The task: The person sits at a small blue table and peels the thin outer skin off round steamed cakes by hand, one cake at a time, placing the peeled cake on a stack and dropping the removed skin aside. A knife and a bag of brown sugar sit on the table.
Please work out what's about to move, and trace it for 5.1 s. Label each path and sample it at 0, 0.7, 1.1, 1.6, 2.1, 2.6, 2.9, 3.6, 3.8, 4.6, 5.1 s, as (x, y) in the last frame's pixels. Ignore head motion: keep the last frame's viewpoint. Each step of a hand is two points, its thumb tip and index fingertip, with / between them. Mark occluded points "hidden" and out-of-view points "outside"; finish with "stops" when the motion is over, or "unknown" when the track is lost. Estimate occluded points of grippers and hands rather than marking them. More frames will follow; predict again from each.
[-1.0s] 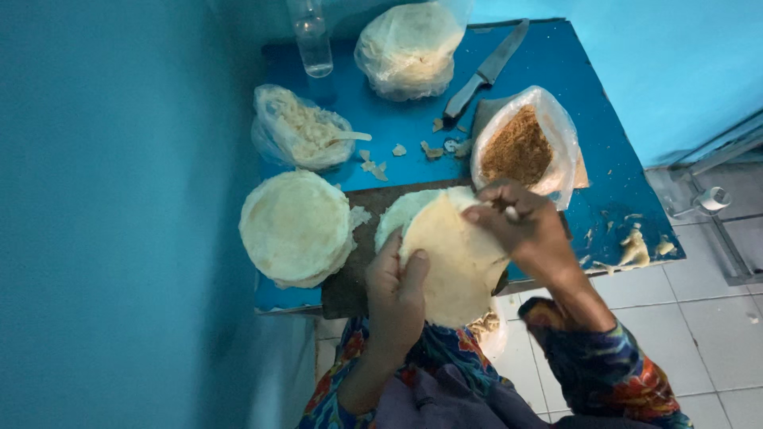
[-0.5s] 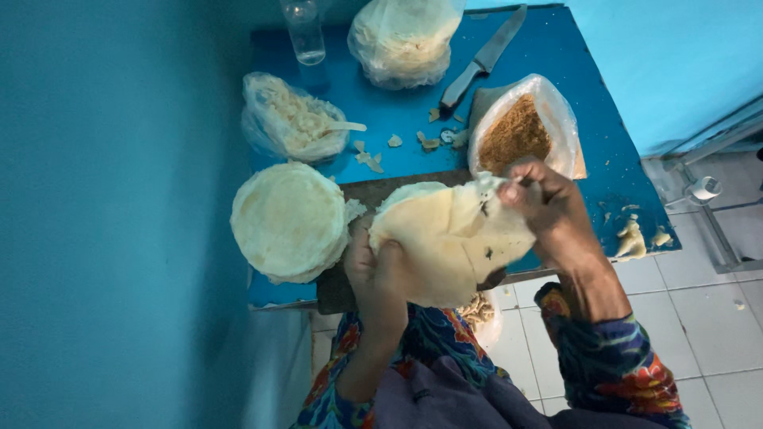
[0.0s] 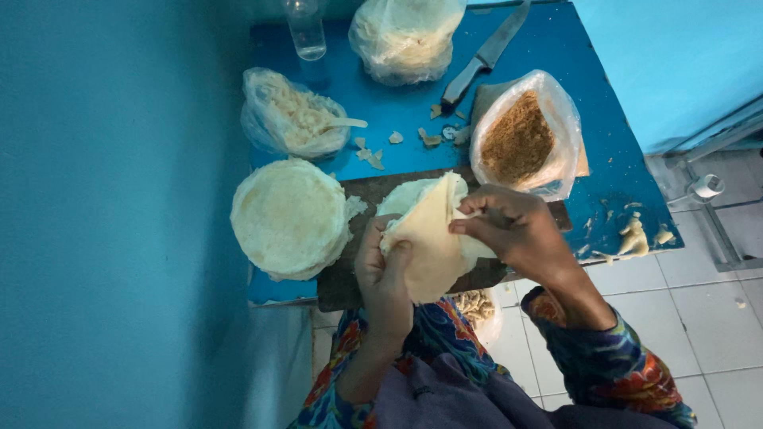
small bunch of round pale wrappers: (426, 242) (419, 244) (419, 243) (362, 317) (418, 327) (408, 329) (408, 301) (414, 296) (402, 298) (384, 281) (370, 297)
single thin pale wrapper: (466, 229) (484, 223) (482, 223) (501, 203) (460, 233) (457, 240) (395, 216) (446, 231) (431, 212) (424, 227) (436, 241)
left hand: (405, 241)/(409, 222) (386, 244)/(392, 225) (380, 246)/(387, 229) (336, 249)/(364, 216) (418, 245)/(420, 253) (408, 246)/(413, 254) (399, 216)/(403, 214) (419, 224)/(408, 190) (422, 234)/(421, 214) (393, 202)/(390, 220) (399, 227)/(393, 235)
right hand: (453, 230)/(457, 212) (482, 202)/(483, 195) (472, 206)/(475, 194) (515, 180)/(504, 176) (487, 197)/(475, 188) (487, 213)/(483, 176) (456, 251)/(463, 203) (464, 208)/(448, 197) (439, 222)/(436, 191) (442, 222)/(442, 197) (464, 208)/(457, 207)

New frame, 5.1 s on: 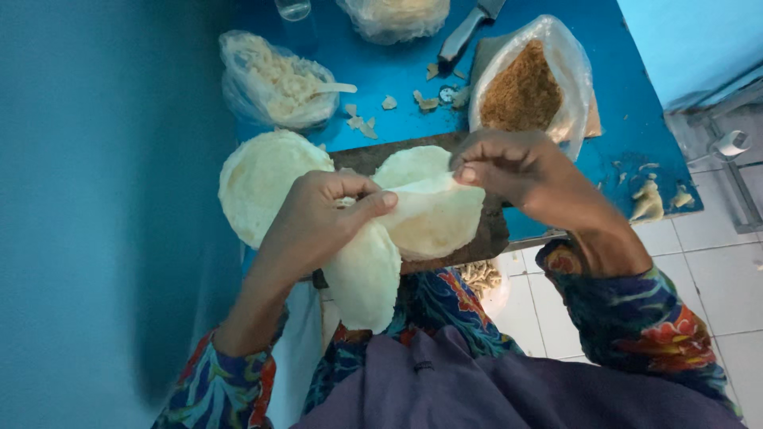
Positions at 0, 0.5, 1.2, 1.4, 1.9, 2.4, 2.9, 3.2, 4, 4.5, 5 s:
small bunch of round pale wrappers: (362, 272) (361, 256) (369, 249) (370, 221) (351, 262) (311, 237) (389, 239) (443, 220) (414, 190) (429, 185) (430, 188)
single thin pale wrapper: (432, 212) (436, 206) (445, 197) (438, 177) (425, 194) (426, 197) (396, 176) stops
left hand: (390, 198)/(386, 207) (392, 188)/(388, 189) (403, 187)/(403, 183) (400, 152)/(395, 149) (375, 228)/(375, 226) (372, 242)/(375, 237) (358, 179)/(370, 182) (368, 183)/(406, 175) (387, 201)/(399, 202) (423, 215)/(421, 187) (422, 214)/(419, 194)
right hand: (461, 176)/(453, 174) (469, 178)/(465, 166) (485, 154)/(472, 152) (474, 112)/(468, 107) (463, 231)/(453, 221) (462, 253)/(451, 239) (445, 279)/(439, 210) (478, 211)/(471, 193) (444, 240)/(448, 214) (451, 241)/(454, 232) (448, 219)/(459, 194)

